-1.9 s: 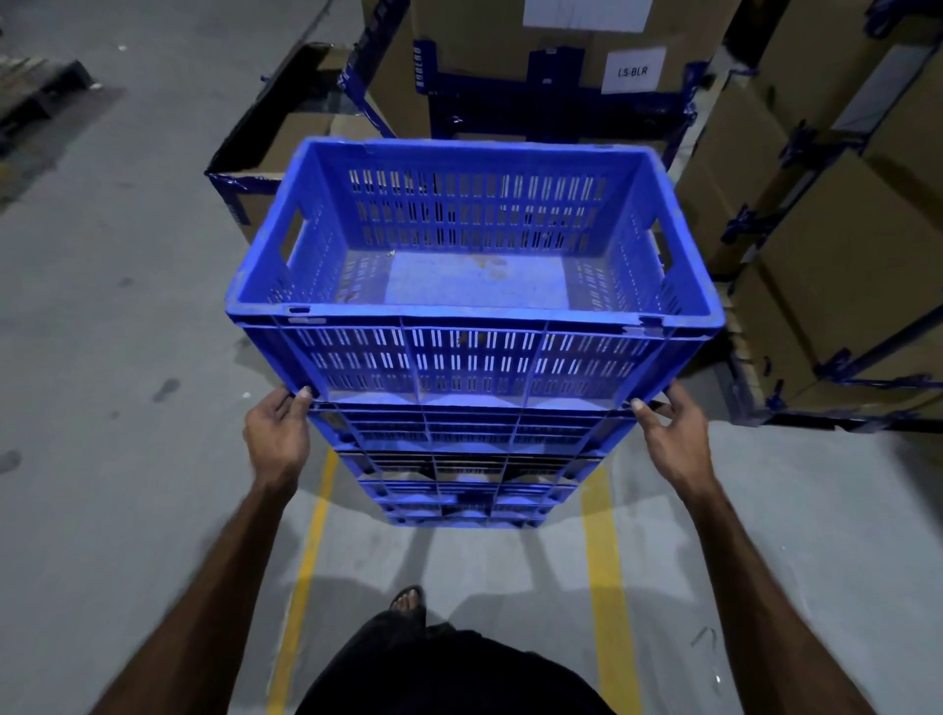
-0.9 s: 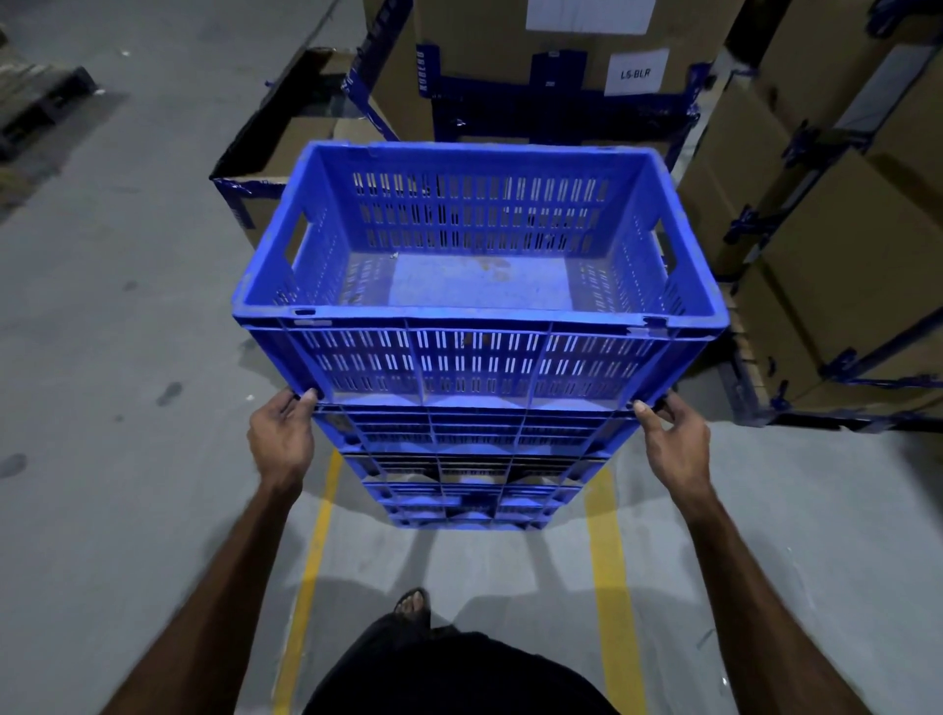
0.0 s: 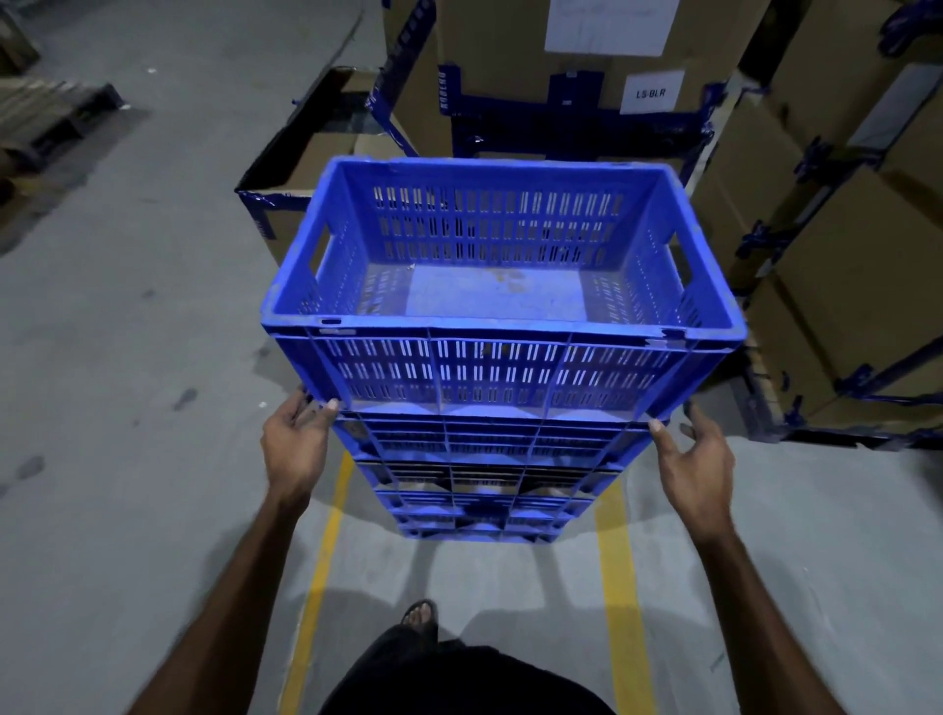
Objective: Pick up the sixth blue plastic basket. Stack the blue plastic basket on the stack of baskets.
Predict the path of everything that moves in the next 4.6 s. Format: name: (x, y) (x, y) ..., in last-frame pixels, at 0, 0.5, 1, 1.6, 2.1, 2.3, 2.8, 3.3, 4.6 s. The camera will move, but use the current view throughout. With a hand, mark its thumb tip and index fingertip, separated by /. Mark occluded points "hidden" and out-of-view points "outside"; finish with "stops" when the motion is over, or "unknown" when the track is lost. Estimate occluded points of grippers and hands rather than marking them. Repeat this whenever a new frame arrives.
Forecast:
left hand: (335, 405)/(325, 385) (364, 240)/(360, 224) (481, 210)/(480, 154) (495, 190)/(492, 155) (411, 272)/(400, 226) (380, 264)/(363, 215) (388, 253)/(361, 188) stops
right hand: (652, 420)/(679, 406) (504, 451)/(499, 458) (492, 418)/(481, 454) (490, 416)/(485, 454) (578, 372)/(576, 381) (629, 248)/(625, 249) (613, 250)/(645, 202) (610, 253)/(640, 216) (611, 250)/(638, 214)

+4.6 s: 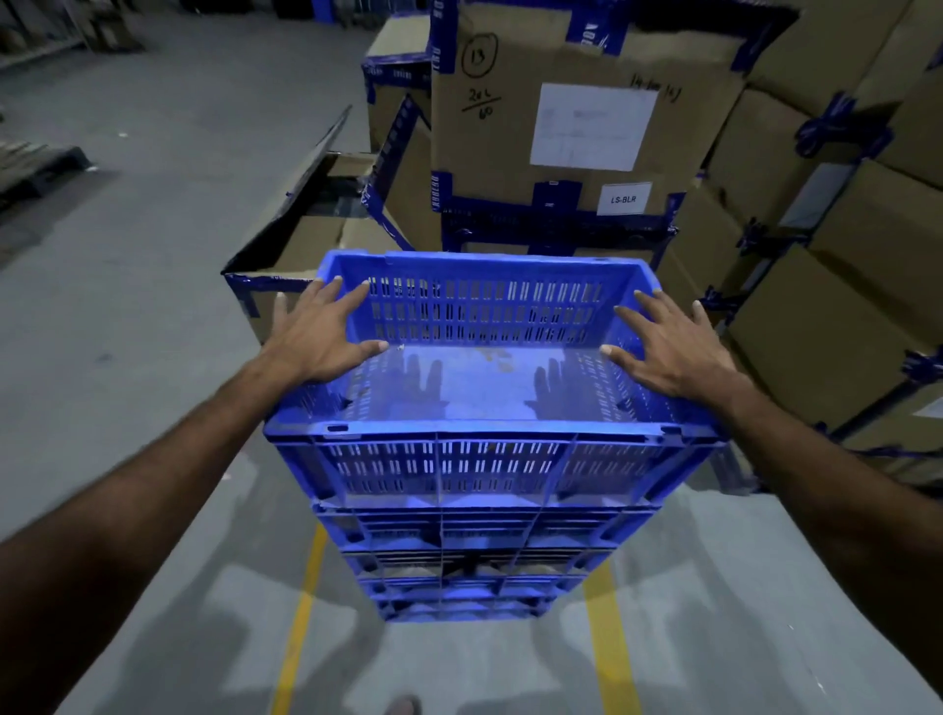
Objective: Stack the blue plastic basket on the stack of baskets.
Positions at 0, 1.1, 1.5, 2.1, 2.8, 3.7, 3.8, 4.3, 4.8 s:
blue plastic basket: (491, 377) (497, 360) (496, 357) (500, 355) (502, 351) (496, 375) stops
left hand: (387, 343)/(363, 279) (527, 271)/(499, 260) (526, 267)/(498, 258) (526, 269)/(498, 259) (527, 271)/(497, 261) (495, 282)/(484, 232) (462, 304)/(450, 255) (410, 410)/(413, 376) (414, 410)/(406, 373)
right hand: (603, 344)/(622, 307) (440, 408)/(458, 427) (439, 418)/(455, 413) (440, 412)/(470, 428) (441, 416)/(481, 431) (511, 364)/(511, 367) (571, 354)/(568, 344) (621, 402)/(607, 375) (624, 399)/(608, 365)

